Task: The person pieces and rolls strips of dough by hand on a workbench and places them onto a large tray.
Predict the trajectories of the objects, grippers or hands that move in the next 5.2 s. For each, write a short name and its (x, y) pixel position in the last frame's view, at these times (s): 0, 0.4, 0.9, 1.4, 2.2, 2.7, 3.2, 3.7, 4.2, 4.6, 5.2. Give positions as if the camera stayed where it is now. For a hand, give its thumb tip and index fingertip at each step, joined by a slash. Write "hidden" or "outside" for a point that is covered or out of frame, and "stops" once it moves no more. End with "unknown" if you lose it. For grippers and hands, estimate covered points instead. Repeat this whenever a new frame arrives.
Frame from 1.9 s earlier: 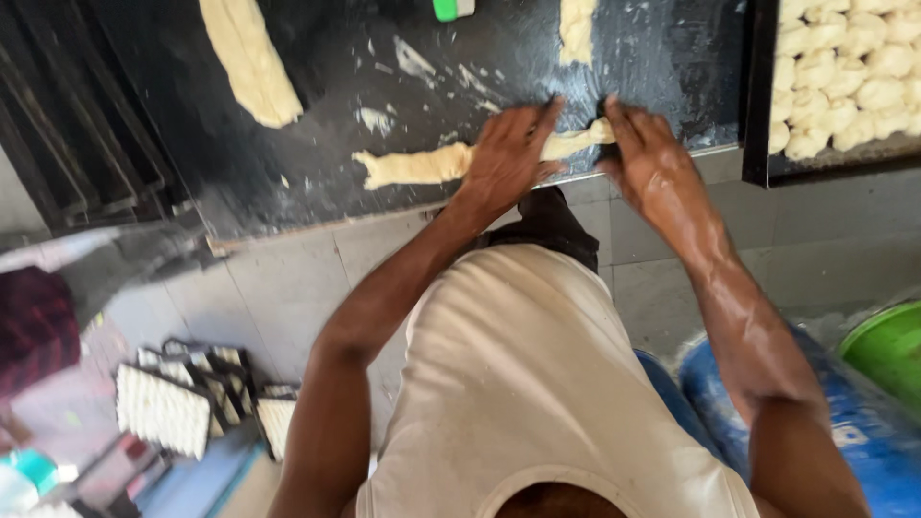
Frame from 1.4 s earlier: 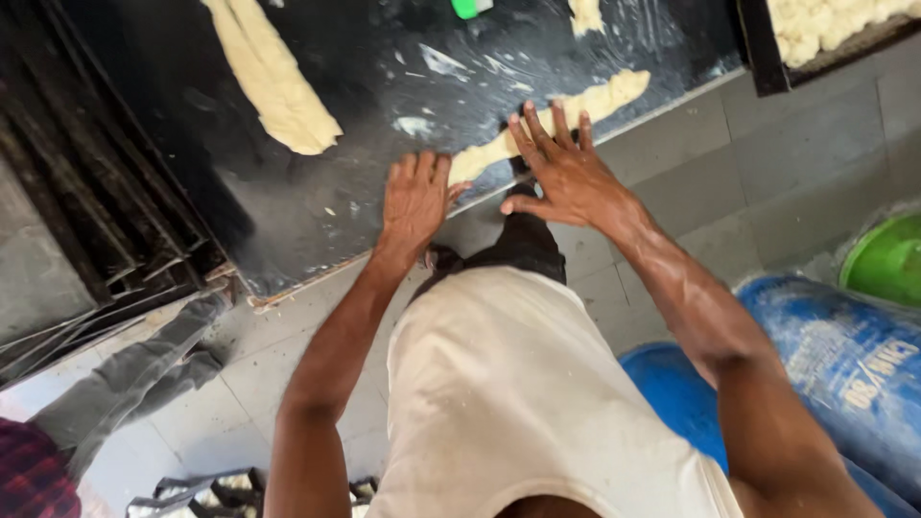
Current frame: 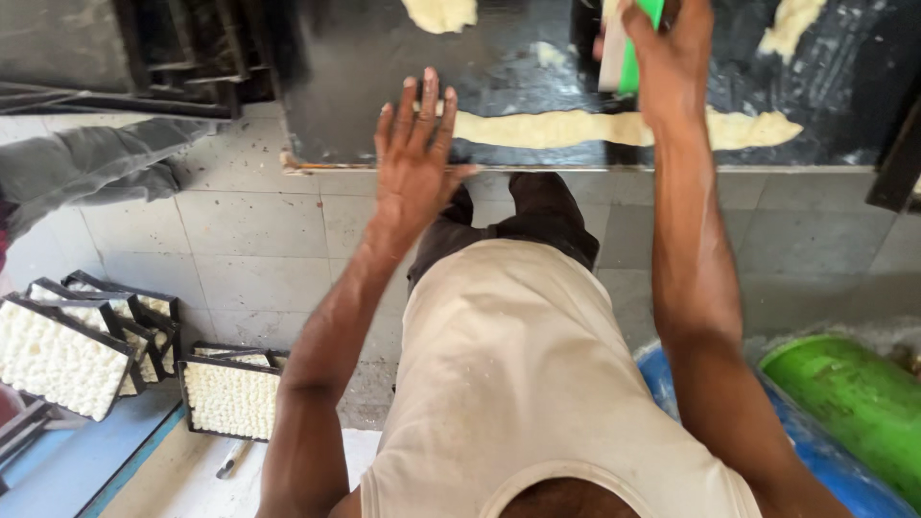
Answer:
green-handled dough scraper: hidden (477, 55) (561, 42) (649, 41) (839, 2) outside outside stops
long dough strip: (604, 128) (578, 137) (578, 137) (578, 137) hidden hidden hidden hidden hidden hidden hidden
small dough piece: hidden hidden (417, 85) (461, 112) (610, 26) (629, 8) outside (783, 38) (750, 44) (813, 4) outside
left hand: (475, 169)/(452, 104) (432, 165)/(415, 122) (419, 101)/(422, 69) (475, 126)/(473, 97) (619, 47)/(615, 1) (644, 16)/outside outside (778, 41)/(804, 6) (745, 32)/(773, 7) (804, 20)/outside outside

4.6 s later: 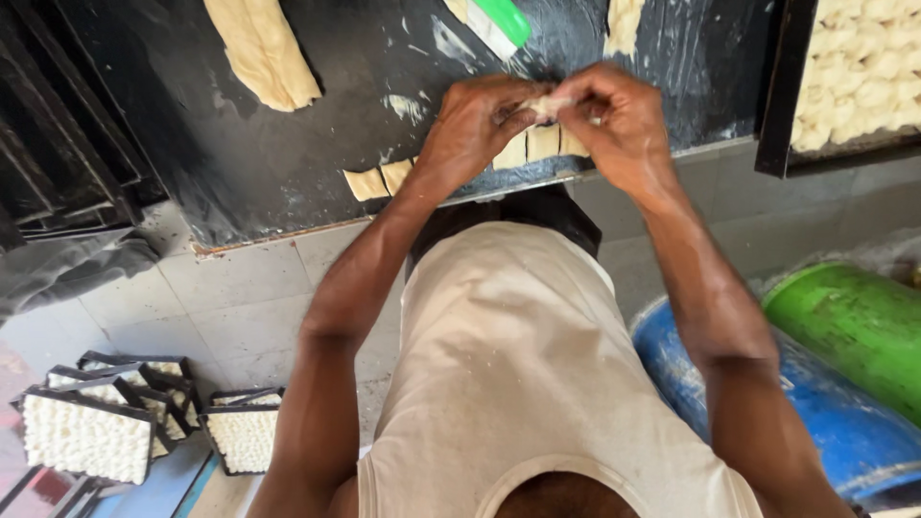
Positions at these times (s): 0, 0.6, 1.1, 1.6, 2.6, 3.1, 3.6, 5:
small dough piece: (543, 107) (673, 69) hidden hidden hidden hidden hidden hidden
small dough piece: hidden hidden hidden hidden (513, 138) (415, 102) (476, 135) (700, 80)
left hand: (545, 117)/(551, 81) (662, 65)/(681, 49) outside outside (514, 176)/(512, 103) (394, 101)/(413, 86) (464, 170)/(458, 102) (695, 71)/(718, 57)
right hand: (559, 142)/(556, 122) (671, 110)/(680, 76) outside outside (599, 106)/(594, 90) (595, 107)/(590, 88) (473, 145)/(471, 112) (736, 78)/(758, 56)

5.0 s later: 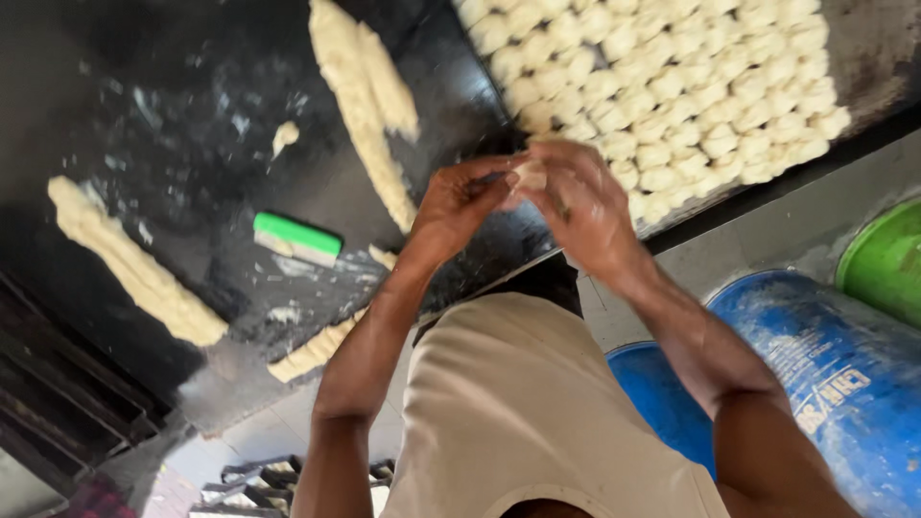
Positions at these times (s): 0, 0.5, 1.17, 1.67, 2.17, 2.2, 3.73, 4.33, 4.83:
small dough piece: (385, 297) (385, 297) (365, 270) (361, 296) (383, 305) (385, 313) hidden hidden hidden
small dough piece: (365, 306) (365, 306) hidden hidden hidden hidden (372, 306) (379, 288) (421, 319)
left hand: (505, 181)/(523, 161) (424, 171)/(433, 152) (349, 282)/(349, 272) (352, 310)/(353, 286) (375, 310)/(387, 286) (375, 313)/(386, 291) (369, 318)/(375, 301) (364, 321)/(364, 292) (413, 353)/(409, 316)

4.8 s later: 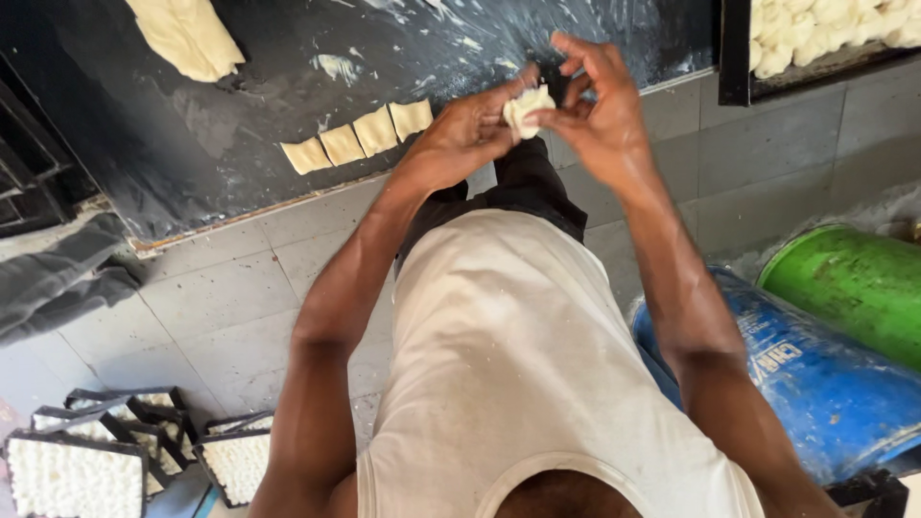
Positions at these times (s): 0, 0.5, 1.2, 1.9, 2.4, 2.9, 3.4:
small dough piece: (528, 111) (540, 86) outside hidden hidden hidden hidden
small dough piece: (412, 118) (412, 118) (412, 118) (412, 118) (391, 61) (470, 63) (501, 117)
left hand: (520, 141)/(534, 85) (534, 117)/(552, 82) outside (441, 96)/(442, 60) (392, 74)/(394, 51) (474, 74)/(474, 48) (505, 118)/(524, 92)
right hand: (538, 126)/(548, 73) (556, 104)/(568, 71) outside unknown

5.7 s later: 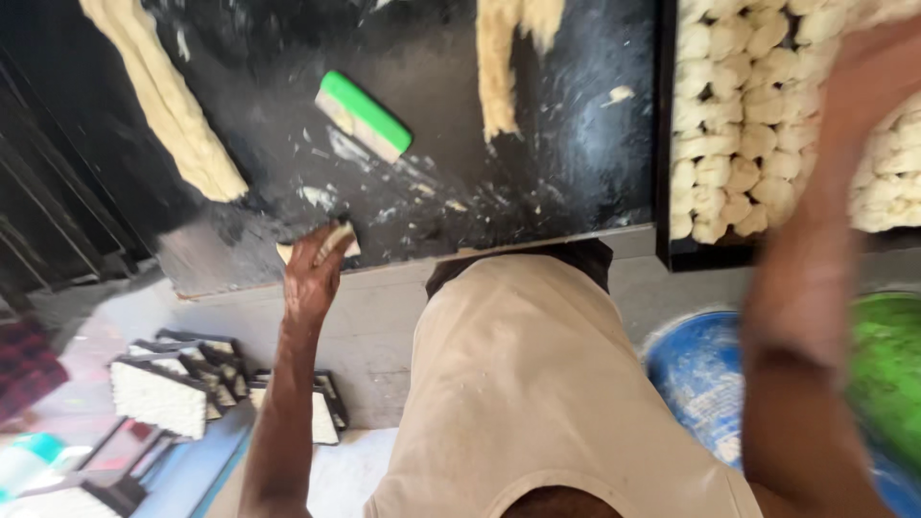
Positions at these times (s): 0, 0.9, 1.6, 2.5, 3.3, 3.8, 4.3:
small dough piece: (340, 240) (343, 248) (409, 286) (537, 202) hidden hidden hidden
small dough piece: (315, 261) (315, 261) (315, 261) (315, 261) (315, 261) (266, 246) (398, 233)
left hand: (336, 250)/(347, 233) (335, 263)/(334, 242) (400, 305)/(404, 292) (527, 202)/(550, 179) (294, 238)/(286, 213) (255, 264)/(243, 252) (374, 253)/(380, 231)

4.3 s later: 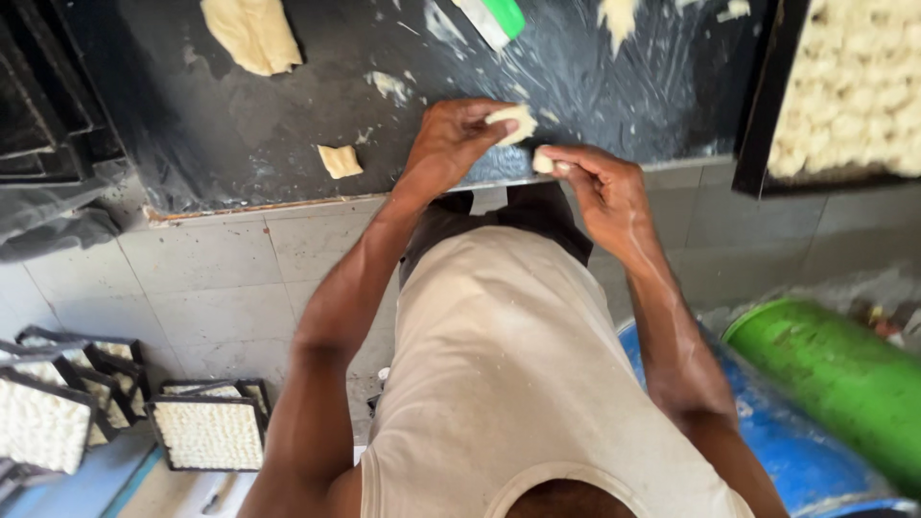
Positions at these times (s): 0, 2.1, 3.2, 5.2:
small dough piece: (340, 160) (351, 171) (569, 165) hidden
left hand: (508, 127)/(512, 106) (363, 167)/(347, 147) (565, 174)/(585, 127) (385, 95)/(385, 75)

